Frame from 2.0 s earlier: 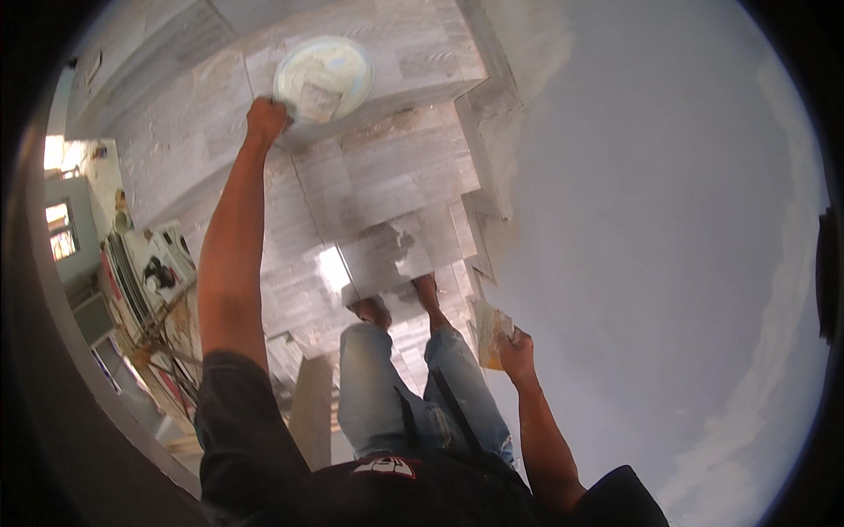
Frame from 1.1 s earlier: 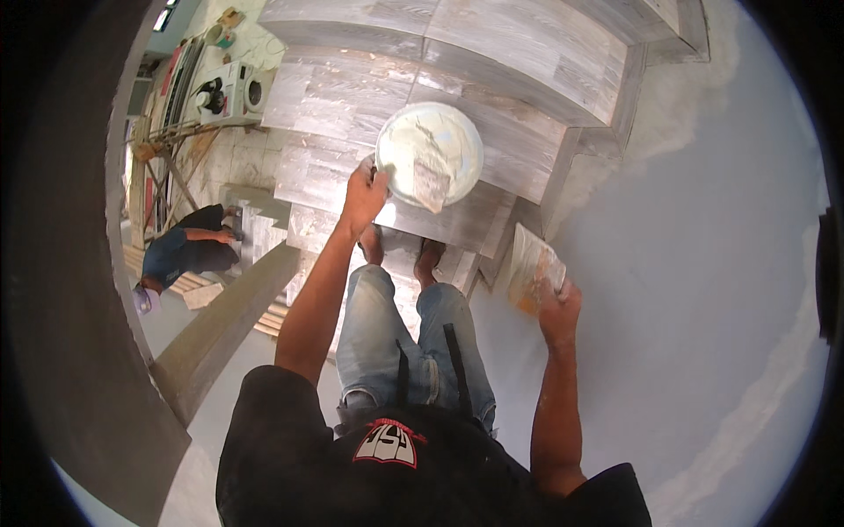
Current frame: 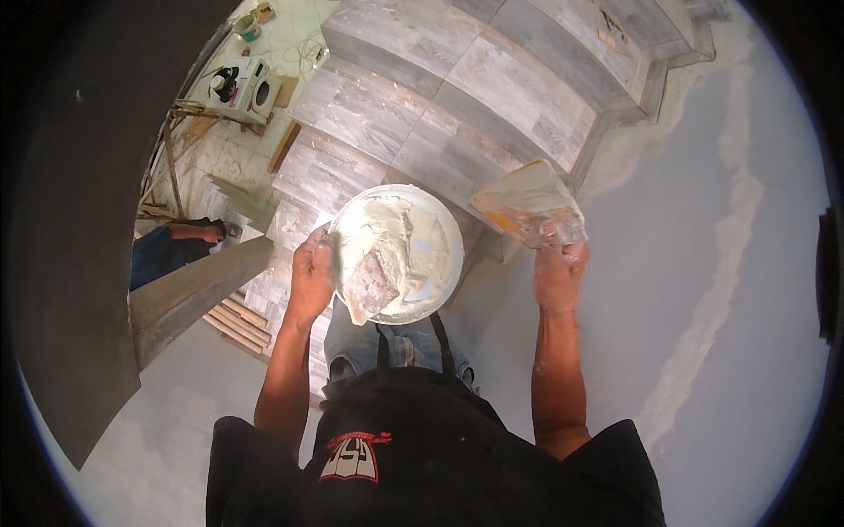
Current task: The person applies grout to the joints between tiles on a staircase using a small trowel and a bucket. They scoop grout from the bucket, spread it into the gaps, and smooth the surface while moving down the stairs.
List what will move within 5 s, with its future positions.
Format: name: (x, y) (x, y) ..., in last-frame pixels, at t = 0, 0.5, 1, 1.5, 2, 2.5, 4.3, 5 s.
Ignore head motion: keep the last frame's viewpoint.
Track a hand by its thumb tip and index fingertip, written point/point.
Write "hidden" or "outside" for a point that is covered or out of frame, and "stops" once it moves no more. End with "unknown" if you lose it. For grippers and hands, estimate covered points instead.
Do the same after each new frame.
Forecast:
round plastic bowl of white putty: (396, 254) (400, 251) (387, 269) (395, 265) (358, 267) (379, 271) (437, 291) (438, 293)
wide orange putty scraper: (530, 206) (509, 201) (499, 216) (472, 176) (445, 141) (473, 132) hidden hidden
small putty-stained gray scraper: (371, 287) (372, 278) (367, 293) (376, 286) (385, 279) (411, 283) (420, 316) (416, 322)
left hand: (324, 244)/(336, 229) (307, 232)/(333, 237) (285, 258)/(314, 264) (314, 276)/(327, 274) (304, 275)/(316, 251) (325, 281)/(338, 244) (371, 308)/(374, 283) (372, 301)/(376, 279)
right hand: (546, 224)/(541, 209) (516, 225)/(514, 201) (489, 217)/(476, 198) (497, 209)/(493, 191) (455, 175)/(432, 167) (488, 175)/(453, 167) unknown

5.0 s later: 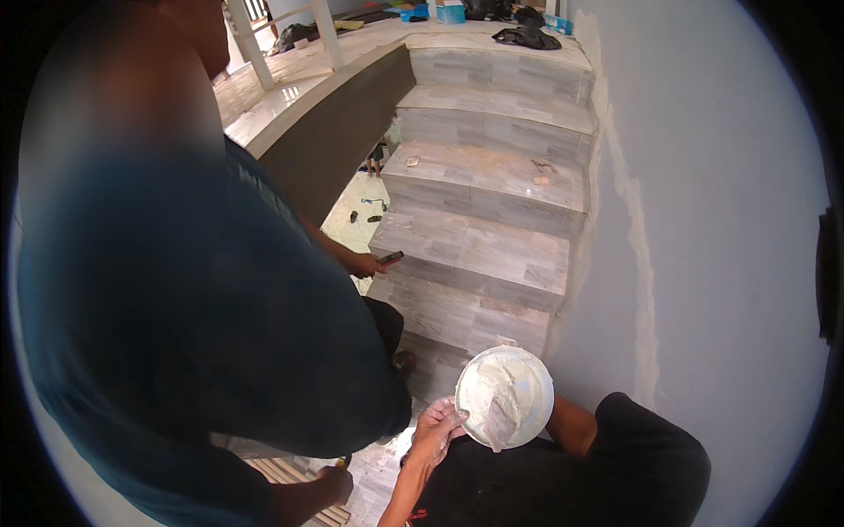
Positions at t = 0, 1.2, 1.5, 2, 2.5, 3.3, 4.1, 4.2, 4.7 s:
round plastic bowl of white putty: (505, 397) (499, 404) (494, 406) (476, 404) (497, 391) (480, 375) (469, 393) (472, 401) (481, 427)
wide orange putty scraper: hidden (520, 359) (538, 379) (583, 415) (597, 430) (575, 472) (569, 450) (561, 446) (530, 452)
small putty-stained gray scraper: (498, 424) (497, 423) (489, 425) (470, 418) (491, 403) (468, 380) (459, 402) (465, 410) (474, 434)
left hand: (464, 414)/(463, 402) (456, 416)/(455, 410) (453, 411)/(453, 406) (442, 396)/(442, 394) (466, 379)/(466, 375) (452, 356)/(456, 353) (442, 383)/(443, 381) (445, 392)/(446, 390) (460, 419)/(462, 416)

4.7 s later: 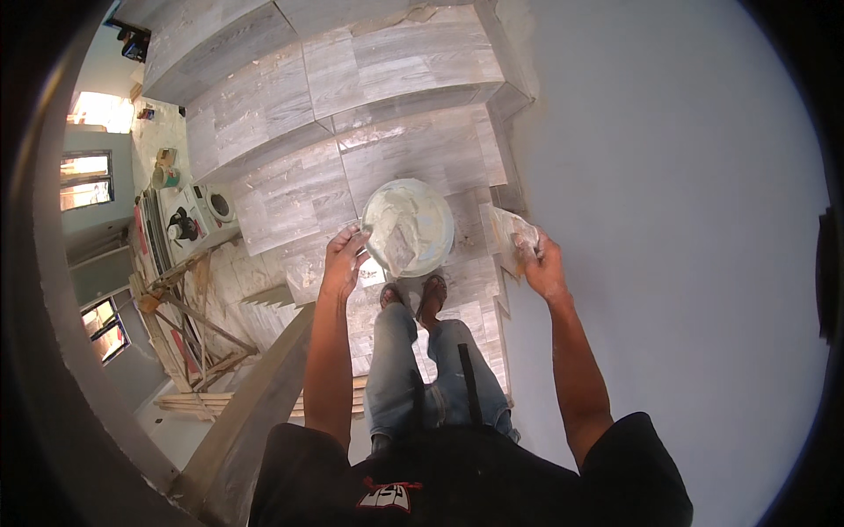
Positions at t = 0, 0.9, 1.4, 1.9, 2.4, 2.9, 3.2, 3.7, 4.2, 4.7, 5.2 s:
round plastic bowl of white putty: (409, 228) (410, 186) (413, 185) (389, 192) stops
wide orange putty scraper: (514, 238) (443, 170) (450, 179) (448, 184) (439, 182) (434, 183) (425, 190) (398, 189) (406, 163) (415, 168) (441, 190)
small putty-stained gray scraper: (398, 249) (402, 196) (397, 196) (397, 196) (387, 198) (367, 205) (352, 207) (353, 206) (359, 199) stops
left hand: (364, 234)/(366, 227) (385, 178)/(388, 176) (386, 169)/(391, 165) (380, 176)/(384, 170) (387, 194)/(379, 192) (360, 200)/(356, 201) (348, 203)/(342, 207) (352, 203)/(344, 205) (356, 200)/(349, 201) (356, 196)/(351, 197) (340, 195)/(342, 197)
right hand: (521, 237)/(519, 229) (456, 166)/(449, 159) (449, 172)/(456, 161) (440, 174)/(462, 159) (436, 174)/(443, 164) (431, 178)/(439, 170) (421, 182)/(428, 174) (404, 189)/(403, 181) (411, 170)/(411, 161) (415, 166)/(415, 156) (443, 183)/(448, 173)

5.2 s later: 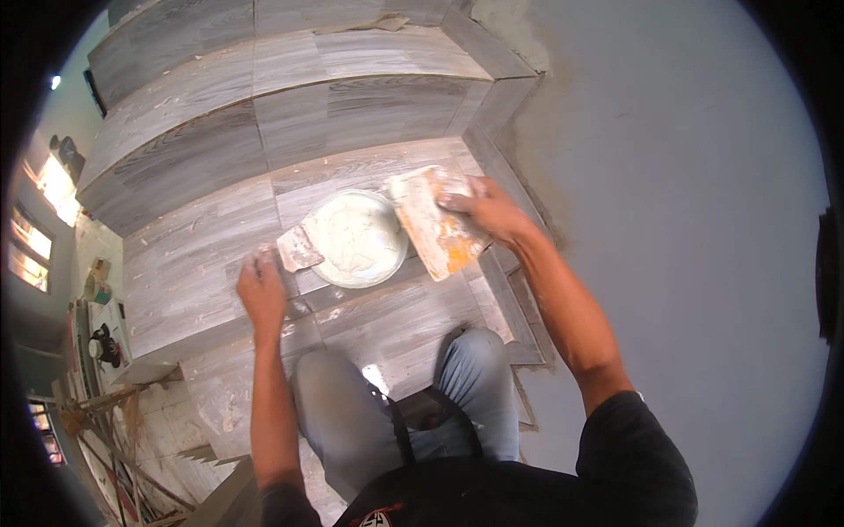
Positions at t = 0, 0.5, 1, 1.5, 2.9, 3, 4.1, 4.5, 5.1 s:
wide orange putty scraper: (437, 221) (579, 141) (583, 74) (587, 83) (589, 74) (588, 65) (572, 62) (575, 72) (585, 83)
left hand: (266, 250)/(268, 261) (243, 260)/(239, 258) (247, 264)/(238, 260) stops
right hand: (442, 200)/(442, 195) (589, 139)/(587, 129) (571, 92)/(564, 83) (580, 103)/(573, 93) (592, 95)/(576, 84) (590, 81)/(577, 71) (580, 62)/(566, 64) (584, 92)/(563, 84) (594, 105)/(572, 91)

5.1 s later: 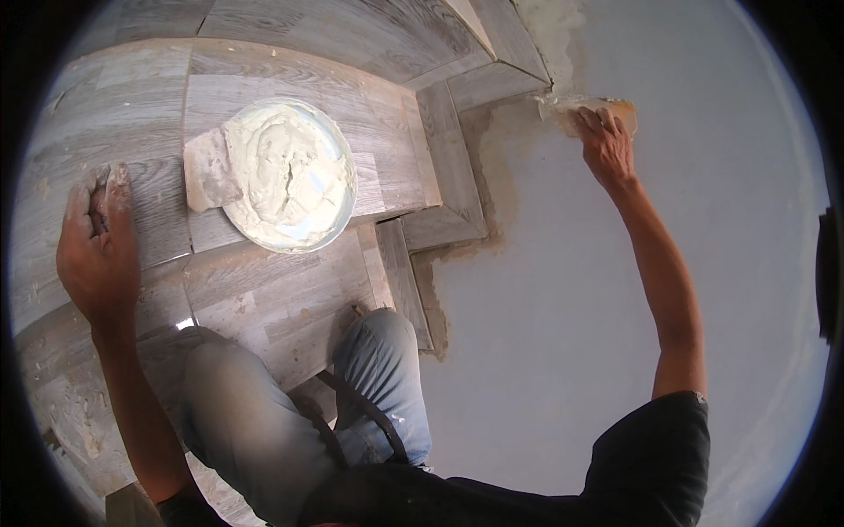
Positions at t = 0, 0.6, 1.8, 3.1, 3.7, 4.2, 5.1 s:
wide orange putty scraper: (591, 113) (597, 127) (578, 104) (569, 110) (558, 116) (561, 115) (542, 121)
right hand: (586, 133)/(575, 112) (592, 143)/(584, 124) (579, 118)/(565, 103) (559, 123)/(557, 117) (559, 137)/(544, 121) (567, 137)/(552, 119) (525, 136)/(526, 129)

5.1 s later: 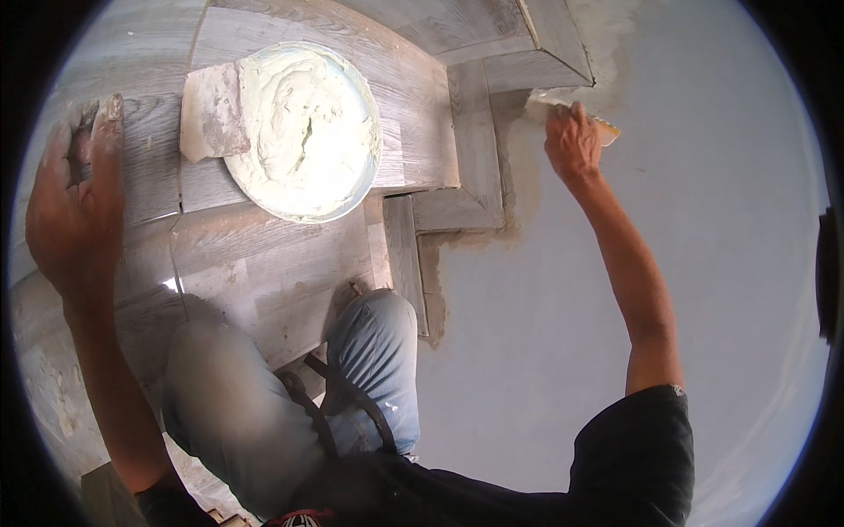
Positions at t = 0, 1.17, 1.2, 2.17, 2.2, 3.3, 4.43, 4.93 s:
wide orange putty scraper: (572, 113) (571, 105) (571, 102) (602, 116) (609, 109) (566, 104) (543, 117) (539, 120)
left hand: (105, 139)/(74, 124) (109, 139)/(73, 125) (109, 139)/(73, 124) (105, 147)/(74, 134) (103, 148)/(72, 135) (98, 159)/(74, 138) unknown
right hand: (553, 125)/(555, 119) (563, 125)/(554, 106) (566, 121)/(557, 101) (613, 123)/(601, 109) (617, 121)/(606, 107) (566, 118)/(560, 106) (530, 133)/(526, 123) (534, 142)/(522, 122)

